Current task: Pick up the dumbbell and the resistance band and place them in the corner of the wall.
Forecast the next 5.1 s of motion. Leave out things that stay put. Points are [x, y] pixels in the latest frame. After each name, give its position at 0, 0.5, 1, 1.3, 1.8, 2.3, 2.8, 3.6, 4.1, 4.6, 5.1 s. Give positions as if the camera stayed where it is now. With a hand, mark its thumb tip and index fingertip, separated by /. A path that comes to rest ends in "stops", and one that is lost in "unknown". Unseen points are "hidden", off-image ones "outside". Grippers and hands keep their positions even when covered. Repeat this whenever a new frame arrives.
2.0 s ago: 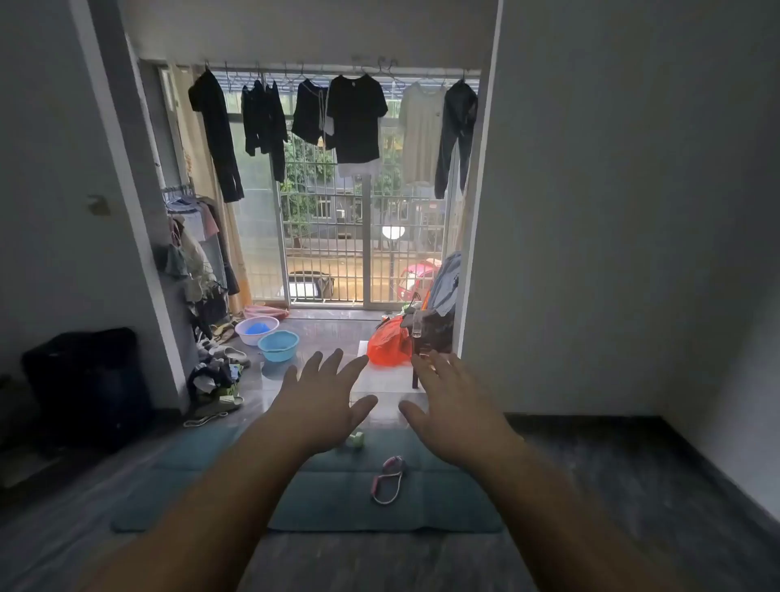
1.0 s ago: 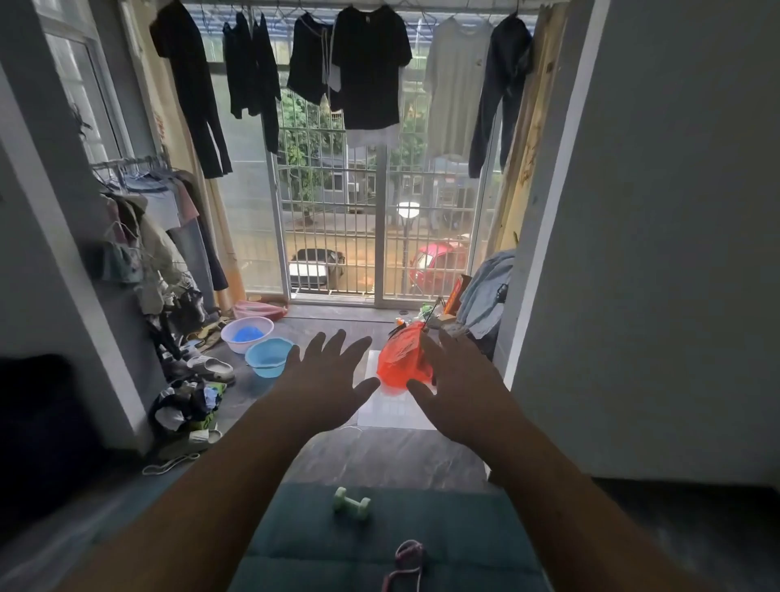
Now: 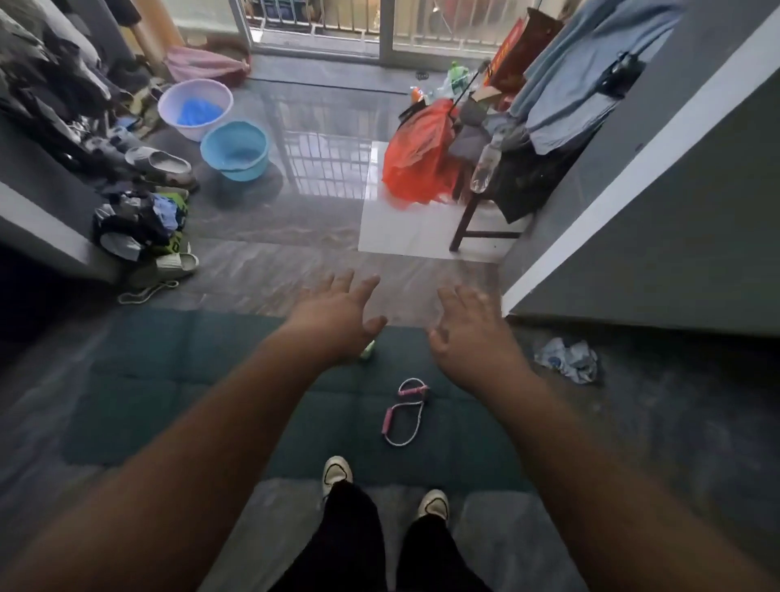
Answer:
light green dumbbell: [366, 349] [366, 349] [366, 349] [366, 349] [366, 349] [347, 354] [349, 397] [542, 580] outside outside outside
pink resistance band: [405, 411] [405, 411] [405, 411] [405, 411] [397, 419] [400, 411] [399, 396] outside outside outside outside
left hand: [384, 311]/[375, 266] [372, 353]/[372, 327] [383, 396]/[391, 378] [374, 391]/[386, 377] [354, 353]/[366, 336] [351, 359]/[355, 350] [360, 385]/[354, 391] [576, 565]/[573, 582] outside outside outside
right hand: [431, 324]/[442, 282] [410, 366]/[415, 344] [407, 399]/[404, 383] [409, 402]/[407, 398] [387, 425]/[376, 417] [392, 411]/[390, 410] [399, 397]/[404, 392] outside outside outside outside

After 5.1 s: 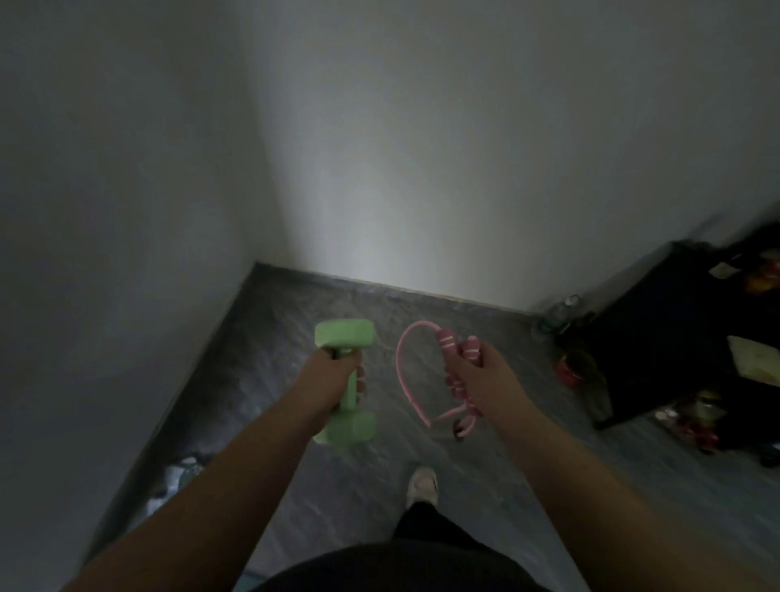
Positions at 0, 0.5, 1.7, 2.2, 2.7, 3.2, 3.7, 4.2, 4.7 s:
light green dumbbell: [347, 382] [364, 247] [352, 294] [352, 301] [354, 295] stops
pink resistance band: [441, 377] [422, 228] [387, 289] [386, 303] [385, 300] [385, 299] [385, 297] [377, 261] [377, 261]
left hand: [358, 354]/[360, 359] [371, 235]/[371, 238] [353, 295]/[359, 295] [355, 302]/[360, 299] [357, 298]/[360, 295] [370, 302]/[375, 296] [374, 317]/[381, 309] [361, 285]/[364, 276] [326, 191]/[322, 176]
right hand: [442, 341]/[451, 357] [422, 227]/[426, 238] [391, 298]/[391, 294] [387, 319]/[385, 315] [385, 314]/[385, 310] [384, 312]/[390, 312] [381, 320]/[382, 315] [381, 288]/[383, 280] [360, 189]/[366, 176]

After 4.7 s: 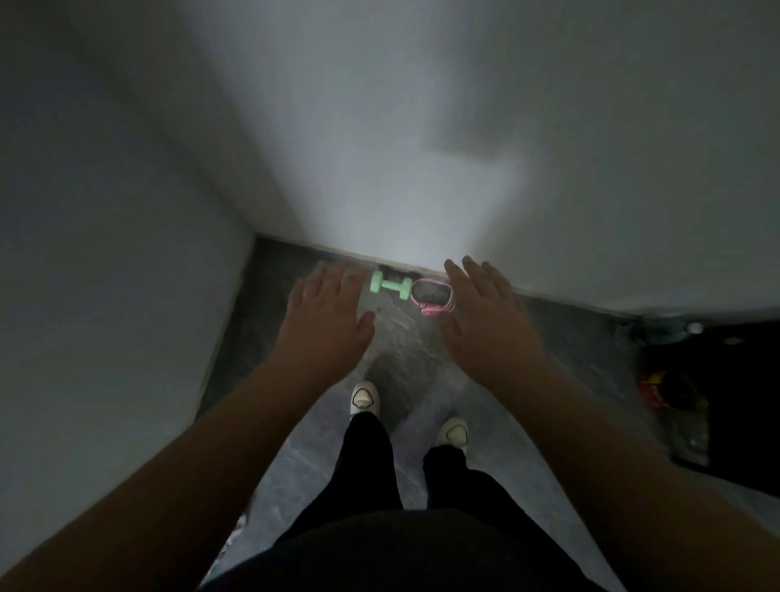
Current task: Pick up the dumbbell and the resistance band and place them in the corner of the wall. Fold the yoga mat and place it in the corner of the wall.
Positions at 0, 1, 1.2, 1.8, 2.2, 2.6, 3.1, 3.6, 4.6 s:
left hand: [370, 309]/[359, 261] outside unknown
right hand: [442, 309]/[453, 262] outside unknown

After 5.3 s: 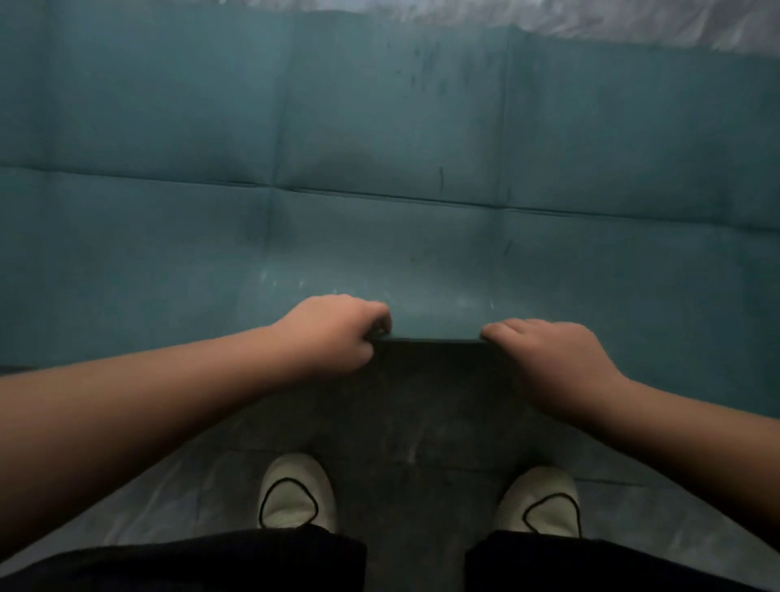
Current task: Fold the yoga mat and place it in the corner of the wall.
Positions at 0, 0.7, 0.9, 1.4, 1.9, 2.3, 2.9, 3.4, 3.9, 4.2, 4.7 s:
teal and green yoga mat: [388, 201] [447, 107] [448, 109] [444, 103] [416, 118] [406, 119] [403, 117] [410, 218] [410, 218] [410, 218] [591, 240]
left hand: [362, 344]/[390, 326] [352, 23]/outside [378, 48]/outside [407, 107]/[409, 42] [387, 178]/[394, 127] [368, 189]/[385, 146] [332, 187]/[391, 145] [335, 280]/[400, 247] [420, 317]/[462, 270] [563, 307]/[598, 259] [627, 328]/[669, 299]
right hand: [516, 359]/[490, 342] [615, 26]/outside [581, 83]/[566, 3] [544, 135]/[526, 79] [496, 168]/[490, 122] [522, 199]/[489, 159] [553, 206]/[501, 156] [528, 314]/[500, 264] [520, 334]/[513, 295] [619, 322]/[621, 289] [778, 334]/outside

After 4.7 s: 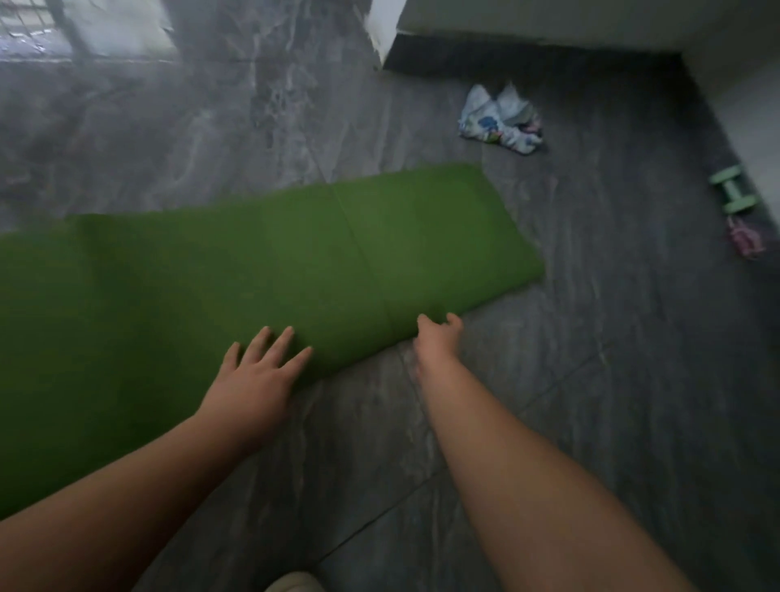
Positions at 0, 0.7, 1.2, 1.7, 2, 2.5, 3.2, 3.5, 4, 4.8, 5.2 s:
teal and green yoga mat: [207, 311] [215, 298] [27, 364] outside outside outside outside outside outside outside outside
left hand: [287, 383]/[312, 334] [285, 385]/[300, 313] [43, 276]/[155, 259] [134, 422]/[105, 377] [148, 408]/[133, 345] [147, 430]/[116, 389] [66, 483]/[101, 405] [57, 498]/[81, 415] [76, 442]/[50, 352] unknown
right hand: [416, 316]/[442, 313] [420, 302]/[445, 282] [356, 343]/[359, 323] [331, 388]/[333, 353] [268, 412]/[228, 341] [216, 422]/[175, 390] [183, 466]/[184, 401] [171, 441]/[144, 377] [167, 393]/[132, 310] unknown

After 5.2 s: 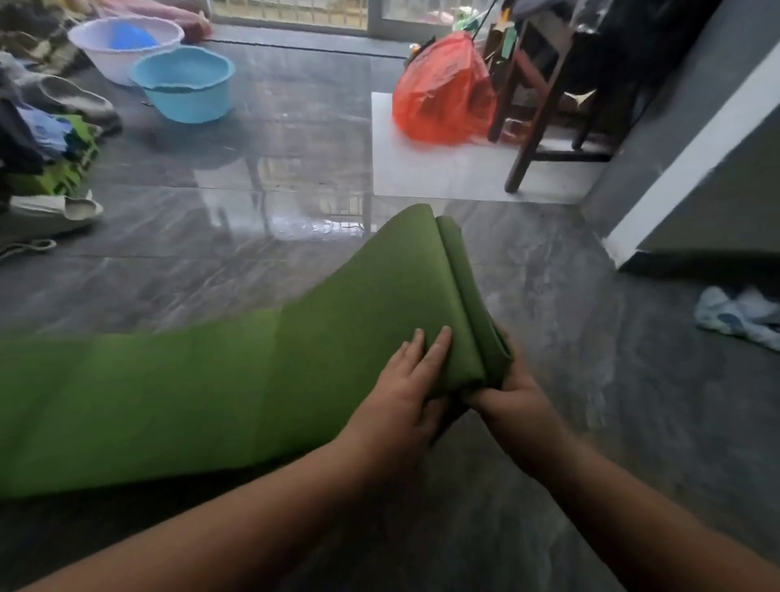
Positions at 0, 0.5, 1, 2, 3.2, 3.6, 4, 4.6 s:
teal and green yoga mat: [280, 372] [425, 396] [377, 403] [401, 412] [239, 426] [237, 426] [241, 427] [245, 430]
left hand: [446, 396]/[448, 326] [567, 478]/[594, 433] [439, 507]/[469, 452] [531, 466]/[554, 404] [218, 479]/[218, 457] [212, 498]/[209, 478] [193, 519]/[207, 488] [163, 535]/[179, 498]
right hand: [464, 398]/[473, 326] [626, 469]/[645, 435] [586, 456]/[614, 457] [630, 462]/[678, 442] [283, 526]/[252, 477] [255, 526]/[244, 467] [265, 501]/[239, 459] [264, 502]/[237, 460]

